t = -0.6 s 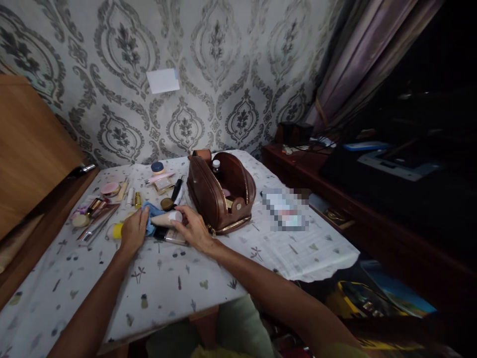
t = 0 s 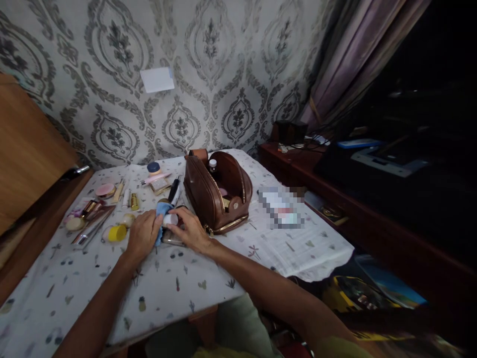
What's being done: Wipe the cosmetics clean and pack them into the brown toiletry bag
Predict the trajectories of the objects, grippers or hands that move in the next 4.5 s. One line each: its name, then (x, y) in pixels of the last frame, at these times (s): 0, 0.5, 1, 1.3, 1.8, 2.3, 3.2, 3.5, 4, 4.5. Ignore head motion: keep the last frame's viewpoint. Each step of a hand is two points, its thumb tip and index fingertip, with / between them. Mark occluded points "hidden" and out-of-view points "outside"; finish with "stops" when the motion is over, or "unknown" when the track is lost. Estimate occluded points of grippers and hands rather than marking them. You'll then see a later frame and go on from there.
blue cleaning cloth: (161, 216) (155, 219) (155, 234) (157, 237) (150, 240) (154, 245) (151, 232) (154, 245) stops
beige tube with white cap: (169, 221) (166, 223) (164, 228) (164, 228) (162, 226) (164, 223) (169, 226) (164, 235) (165, 237) (161, 231)
left hand: (160, 216)/(160, 222) (154, 214)/(152, 222) (160, 218)/(164, 217) (157, 221)/(162, 221) (149, 215)/(153, 225) (150, 211)/(154, 226) (136, 212)/(141, 213) (138, 220)/(155, 216) (149, 216)/(154, 224) (150, 217)/(151, 223)
right hand: (167, 225)/(167, 215) (165, 229)/(167, 218) (163, 236)/(159, 222) (158, 239)/(161, 220) (160, 240)/(160, 218) (157, 235)/(158, 224) (165, 227)/(159, 220) (160, 237)/(159, 240) (157, 234)/(161, 242) (155, 246)/(160, 229)

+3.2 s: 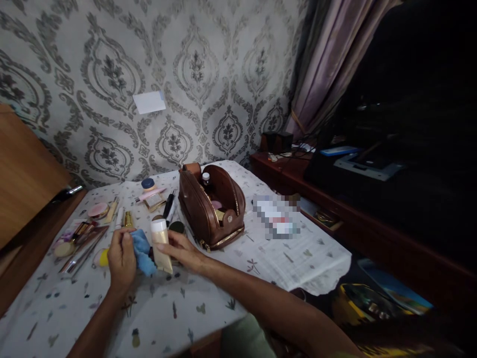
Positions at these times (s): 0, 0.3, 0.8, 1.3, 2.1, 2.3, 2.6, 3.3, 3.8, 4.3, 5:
blue cleaning cloth: (143, 254) (146, 269) (145, 271) (144, 270) (138, 269) stops
beige tube with white cap: (162, 246) (157, 256) (158, 259) (154, 252) (157, 243) (157, 243) (156, 242) (156, 240) (155, 243) (157, 248) (155, 244)
left hand: (127, 233)/(133, 233) (129, 242)/(147, 236) (140, 236)/(146, 245) (143, 238)/(143, 244) (142, 235)/(142, 242) (142, 234)/(140, 245) (141, 234)/(144, 237) (143, 238)/(143, 234) (142, 238)/(143, 234) stops
right hand: (157, 248)/(152, 240) (152, 259)/(151, 262) (148, 256)/(154, 264) (147, 269)/(153, 250) (156, 255)/(158, 238) (156, 254)/(158, 235) (157, 248)/(157, 232) (157, 248)/(159, 232) (160, 238)/(159, 236) (157, 244)/(158, 238) (155, 263)/(155, 237)

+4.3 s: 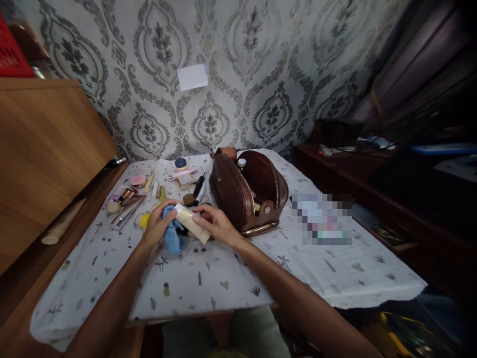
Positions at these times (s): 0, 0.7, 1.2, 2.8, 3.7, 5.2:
blue cleaning cloth: (171, 234) (171, 234) (170, 216) (188, 199) (193, 216) (189, 213)
beige tube with white cap: (191, 223) (188, 219) (190, 209) (198, 212) hidden (202, 223)
left hand: (177, 210)/(179, 208) (176, 208)/(177, 208) (151, 196)/(157, 193) (184, 196)/(188, 190) (194, 207)/(196, 204) (188, 204)/(185, 200)
right hand: (192, 219)/(191, 214) (188, 236)/(189, 213) (191, 219)/(189, 211) (202, 206)/(195, 206) unknown

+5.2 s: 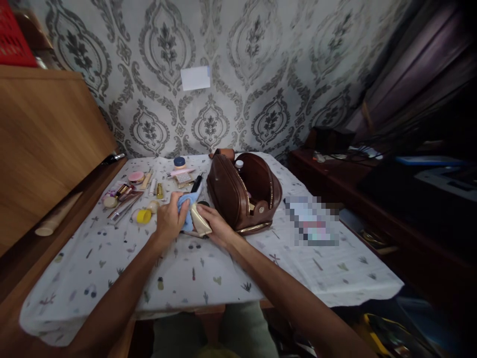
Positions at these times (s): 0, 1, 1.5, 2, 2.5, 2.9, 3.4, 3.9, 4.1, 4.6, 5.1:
blue cleaning cloth: (186, 210) (187, 213) (187, 215) (187, 212) (182, 213) (181, 213) (184, 206) (211, 207) (213, 204) (204, 207) (205, 210)
beige tube with white cap: (199, 219) (200, 215) (200, 214) (205, 218) (203, 223) (202, 225) (203, 223) (239, 194) (250, 190) (265, 157) (248, 162)
left hand: (186, 200)/(183, 197) (188, 203)/(188, 203) (192, 206)/(191, 207) (189, 203)/(189, 202) (190, 206)/(193, 202) (189, 206)/(192, 203) (192, 198)/(193, 191) (223, 212)/(219, 204) (224, 203)/(218, 202) (209, 200)/(204, 208) (212, 206)/(207, 211)
right hand: (195, 206)/(192, 209) (202, 200)/(198, 204) (202, 200)/(200, 200) (201, 200)/(196, 208) (196, 205)/(191, 215) (197, 208)/(190, 217) (201, 215)/(196, 195) (248, 192)/(250, 174) (267, 178)/(257, 165) (268, 152)/(265, 142) (251, 163)/(245, 156)

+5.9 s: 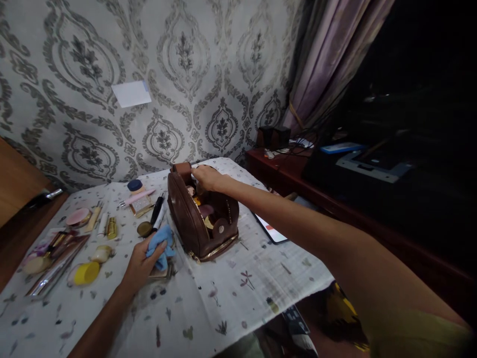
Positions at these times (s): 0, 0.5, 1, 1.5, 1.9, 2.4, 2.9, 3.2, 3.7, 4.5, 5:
blue cleaning cloth: (162, 247) (162, 248) (155, 246) (82, 233) (84, 234) (136, 234) (127, 223) (122, 204) (127, 207) (92, 258) (132, 235)
pink tube with metallic cap: (138, 197) (138, 197) (138, 197) (138, 197) (138, 197) (138, 197) (138, 197) (138, 197) (135, 200) (125, 250) (129, 250)
left hand: (166, 242)/(164, 247) (167, 243)/(166, 247) (160, 237)/(160, 243) (72, 222)/(84, 226) (78, 224)/(87, 228) (136, 241)/(138, 234) (123, 230)/(127, 223) (120, 208)/(122, 199) (127, 214)/(125, 208) (97, 246)/(99, 244) (136, 245)/(132, 238)
right hand: (199, 186)/(195, 178) (200, 186)/(196, 178) (182, 190)/(187, 196) (147, 289)/(142, 270) (149, 268)/(139, 263) (151, 264)/(143, 261) (150, 268)/(141, 267) (151, 269)/(141, 266) (152, 268)/(142, 266) (146, 270)/(139, 263) (132, 286)/(123, 275)

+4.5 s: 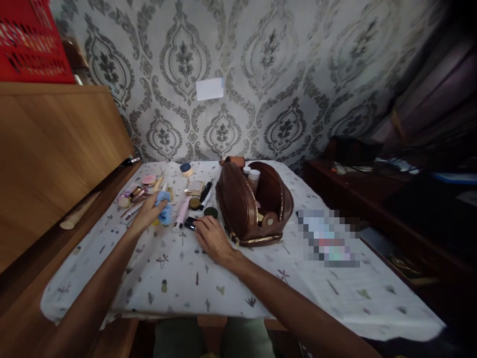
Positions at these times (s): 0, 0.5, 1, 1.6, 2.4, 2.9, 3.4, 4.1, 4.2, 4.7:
blue cleaning cloth: (164, 208) (187, 204) (180, 211) (192, 219) (173, 208) (168, 208) (201, 217) (176, 207) (177, 209) (200, 215)
pink tube with metallic cap: (183, 212) (185, 213) (188, 214) (190, 217) (192, 220) (189, 218) (205, 224) (189, 218) (190, 218) (212, 215)
left hand: (170, 201)/(168, 200) (188, 211)/(186, 206) (185, 206)/(182, 200) (198, 212)/(197, 214) (175, 197)/(176, 208) (169, 192)/(173, 203) (199, 216)/(199, 214) (178, 195)/(175, 208) (180, 196)/(175, 209) (200, 216)/(201, 207)
right hand: (196, 232)/(191, 225) (186, 238)/(181, 228) (183, 232)/(187, 216) (187, 227)/(190, 218) (198, 219)/(193, 218) (197, 218)/(195, 216) (200, 214)/(200, 220) (195, 223)/(197, 210) (197, 222)/(197, 210) (203, 213)/(206, 210)

